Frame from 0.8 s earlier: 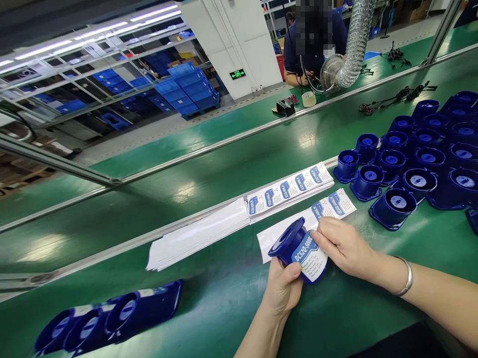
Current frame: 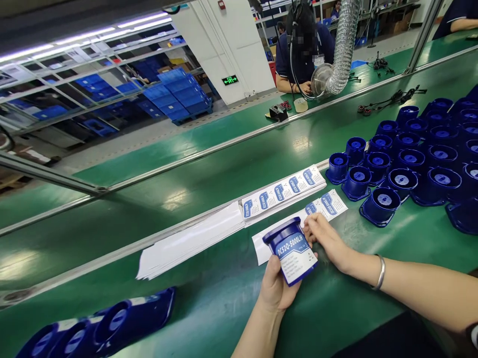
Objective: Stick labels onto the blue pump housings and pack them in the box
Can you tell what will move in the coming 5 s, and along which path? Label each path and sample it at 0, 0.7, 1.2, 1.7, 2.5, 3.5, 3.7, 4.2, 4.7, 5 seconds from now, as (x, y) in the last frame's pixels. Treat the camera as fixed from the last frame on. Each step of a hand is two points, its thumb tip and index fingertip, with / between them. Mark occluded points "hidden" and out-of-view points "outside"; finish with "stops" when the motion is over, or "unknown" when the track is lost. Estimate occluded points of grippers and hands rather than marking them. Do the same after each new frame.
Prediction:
blue pump housing with label: (291, 252) (307, 248) (312, 248) (313, 242) (310, 241) (307, 260) (305, 255) (308, 243) (303, 265) (303, 264)
left hand: (276, 256)/(296, 231) (296, 235)/(312, 231) (307, 244)/(314, 228) (326, 267)/(312, 223) (324, 267)/(310, 223) (295, 239)/(303, 235) (297, 242)/(303, 233) (325, 261)/(307, 225) (296, 240)/(304, 240) (300, 243)/(305, 240)
right hand: (309, 222)/(306, 228) (314, 230)/(300, 220) (310, 221)/(312, 204) (310, 216)/(314, 201) (310, 218)/(304, 215) (324, 267)/(303, 235) (320, 252)/(303, 228) (318, 230)/(307, 214) (315, 268)/(296, 242) (313, 261)/(294, 241)

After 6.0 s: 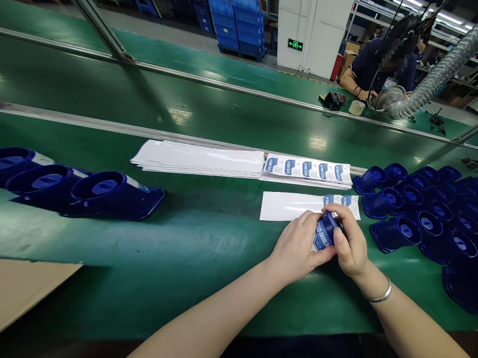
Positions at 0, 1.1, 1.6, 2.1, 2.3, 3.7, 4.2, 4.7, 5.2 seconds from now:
blue pump housing with label: (324, 233) (330, 238) (324, 225) (328, 220) (329, 218) (334, 217) (271, 200) (142, 211) (137, 212)
blue and white product label: (332, 200) (332, 200) (332, 200) (332, 200) (332, 200) (332, 200) (332, 200) (332, 200) (327, 215)
left hand: (338, 246)/(330, 219) (338, 269)/(338, 225) (332, 224)/(324, 210) unknown
right hand: (335, 232)/(325, 210) (335, 210)/(324, 210) (341, 201)/(330, 198) (349, 197)/(334, 192) (354, 202)/(338, 195) (356, 205)/(341, 196) (347, 208)/(332, 201) (336, 211)/(327, 203) (327, 205)/(326, 203)

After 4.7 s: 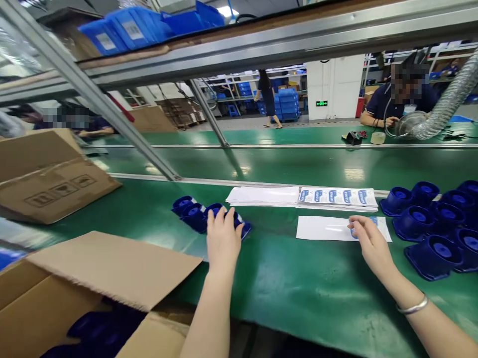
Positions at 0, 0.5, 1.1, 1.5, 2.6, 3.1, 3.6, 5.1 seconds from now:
blue pump housing: (433, 258) (433, 258) (433, 258) (424, 252) (325, 226) (336, 233) (331, 223) (337, 226)
blue and white product label: (358, 230) (357, 234) outside (432, 210) hidden hidden (381, 224) (354, 231)
left hand: (243, 219)/(238, 208) (347, 255)/(343, 219) (343, 234)/(338, 214) (347, 238)/(342, 215) (321, 217)/(329, 215) (319, 218)/(348, 225) (314, 211)/(339, 218) (336, 223)/(336, 212)
right hand: (358, 225)/(351, 221) (356, 224)/(356, 223) outside (417, 247)/(438, 219) unknown

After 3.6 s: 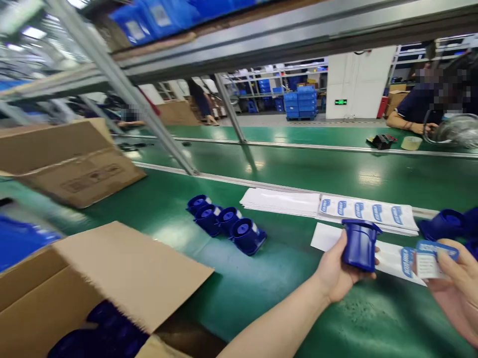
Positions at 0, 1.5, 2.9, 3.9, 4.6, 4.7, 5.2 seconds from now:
blue pump housing: (360, 246) (373, 251) stops
blue and white product label: (435, 261) (399, 267) stops
left hand: (340, 229)/(372, 241) (373, 252)/(368, 233) (375, 254)/(369, 235) (384, 263)/(370, 236) stops
right hand: (436, 255)/(431, 247) (392, 265)/(399, 261) stops

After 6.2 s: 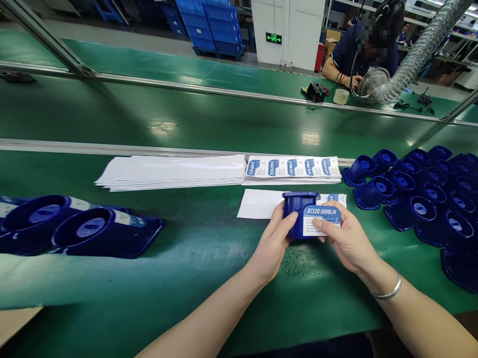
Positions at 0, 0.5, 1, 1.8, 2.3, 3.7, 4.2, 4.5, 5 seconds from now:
blue pump housing: (300, 214) (298, 218) (293, 217) (297, 227) (306, 220) (303, 227) (297, 229) (295, 222) (316, 239)
blue and white product label: (322, 221) (317, 224) (311, 226) (313, 236) (320, 227) (310, 235) (304, 241) (296, 231) (314, 245)
left hand: (297, 209)/(299, 195) (304, 214)/(297, 201) (295, 210)/(294, 197) (301, 215)/(295, 200) (320, 248)/(305, 204) (305, 239)/(297, 205) (298, 246)/(296, 207) (281, 214)/(301, 213) (306, 221)/(327, 229)
right hand: (314, 221)/(321, 217) (311, 225)/(316, 221) (316, 225)/(313, 214) (304, 248)/(308, 197) (308, 245)/(314, 191) (324, 218)/(338, 237) (320, 221)/(323, 228) (330, 206)/(319, 203) (338, 218)/(313, 201)

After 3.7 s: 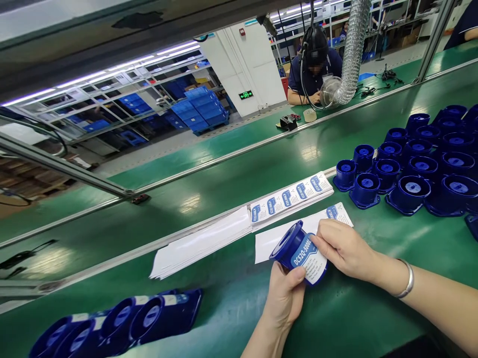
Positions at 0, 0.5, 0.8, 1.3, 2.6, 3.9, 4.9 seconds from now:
blue pump housing: (300, 255) (296, 259) (295, 252) (318, 261) (320, 248) (318, 265) (313, 271)
blue and white product label: (309, 260) (305, 267) (298, 259) (317, 266) (317, 252) (318, 272) (311, 279)
left hand: (303, 266)/(297, 233) (297, 275)/(295, 236) (279, 251)/(300, 240) (304, 247)/(328, 245) (308, 246)/(317, 233) (313, 249)/(321, 246) (306, 244)/(316, 249)
right hand: (313, 240)/(332, 252) (310, 245)/(321, 248) (318, 225)/(314, 223) (324, 236)/(305, 226) (319, 226)/(319, 206) (320, 249)/(320, 206) (322, 265)/(311, 219)

